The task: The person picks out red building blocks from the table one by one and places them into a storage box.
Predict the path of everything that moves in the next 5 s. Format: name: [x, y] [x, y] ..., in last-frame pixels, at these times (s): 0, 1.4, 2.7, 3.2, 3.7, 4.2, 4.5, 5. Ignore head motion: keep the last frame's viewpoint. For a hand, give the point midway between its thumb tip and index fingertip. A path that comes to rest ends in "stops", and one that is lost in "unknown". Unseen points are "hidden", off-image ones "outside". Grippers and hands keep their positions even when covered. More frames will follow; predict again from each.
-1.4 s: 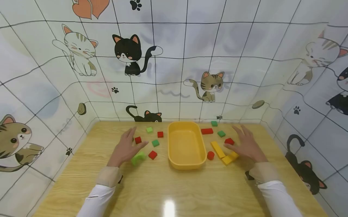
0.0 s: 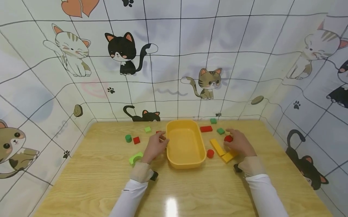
red cube block: [228, 139] [227, 136] [201, 125] [190, 123] [179, 125] [174, 129] [173, 131] [173, 133]
right hand: [227, 137] [227, 136] [200, 126] [190, 124] [180, 127] [174, 131] [174, 134] [174, 135]

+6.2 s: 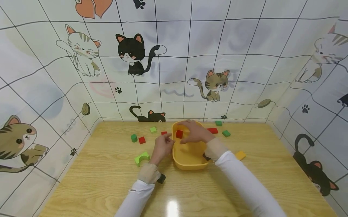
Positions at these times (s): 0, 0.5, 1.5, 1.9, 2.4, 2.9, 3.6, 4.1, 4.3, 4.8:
long red rectangular block: [213, 131] [213, 131] [213, 131] [213, 131] [213, 131] [210, 130] [212, 128] [213, 124] [211, 122] [199, 121]
right hand: [181, 133] [188, 129] [210, 123] [210, 122] [209, 125] [210, 132] [211, 131] [212, 124] [210, 122] [198, 121]

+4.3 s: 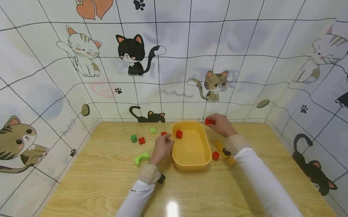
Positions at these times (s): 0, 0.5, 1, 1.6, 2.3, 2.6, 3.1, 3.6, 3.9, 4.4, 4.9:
long red rectangular block: [210, 122] [198, 120] [190, 124] [188, 132] [187, 135] stops
right hand: [209, 122] [197, 121] [189, 126] [189, 134] [190, 136] [189, 136] [185, 135] [183, 131] [186, 128] [197, 130] [208, 137]

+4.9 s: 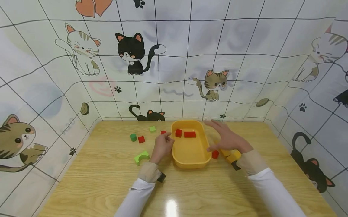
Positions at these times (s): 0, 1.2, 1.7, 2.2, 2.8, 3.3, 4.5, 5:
red cylinder block: [215, 154] [215, 154] [215, 153] [217, 151] [216, 139] [203, 132] [180, 137] [178, 141]
right hand: [208, 136] [213, 153] [214, 157] [216, 154] [215, 141] [203, 135] [181, 141] [180, 144]

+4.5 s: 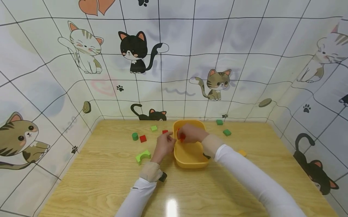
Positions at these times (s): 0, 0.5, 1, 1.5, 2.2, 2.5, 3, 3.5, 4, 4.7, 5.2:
left hand: [177, 137] [177, 136] [176, 136] [177, 137] [177, 135] [177, 135] [177, 136] [177, 136] [174, 132] [173, 126] [175, 130]
right hand: [183, 141] [181, 143] [180, 146] [181, 139] [200, 127] [207, 127] [210, 135] stops

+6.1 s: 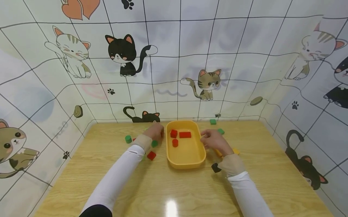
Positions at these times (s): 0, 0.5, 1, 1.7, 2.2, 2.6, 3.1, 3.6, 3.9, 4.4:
small red square block: [162, 134] [160, 132] [160, 124] [178, 129] [188, 133] [190, 140] hidden hidden hidden hidden
left hand: [163, 138] [162, 134] [163, 125] [182, 131] [190, 137] [193, 141] [194, 142] [194, 142] [196, 142] [197, 136]

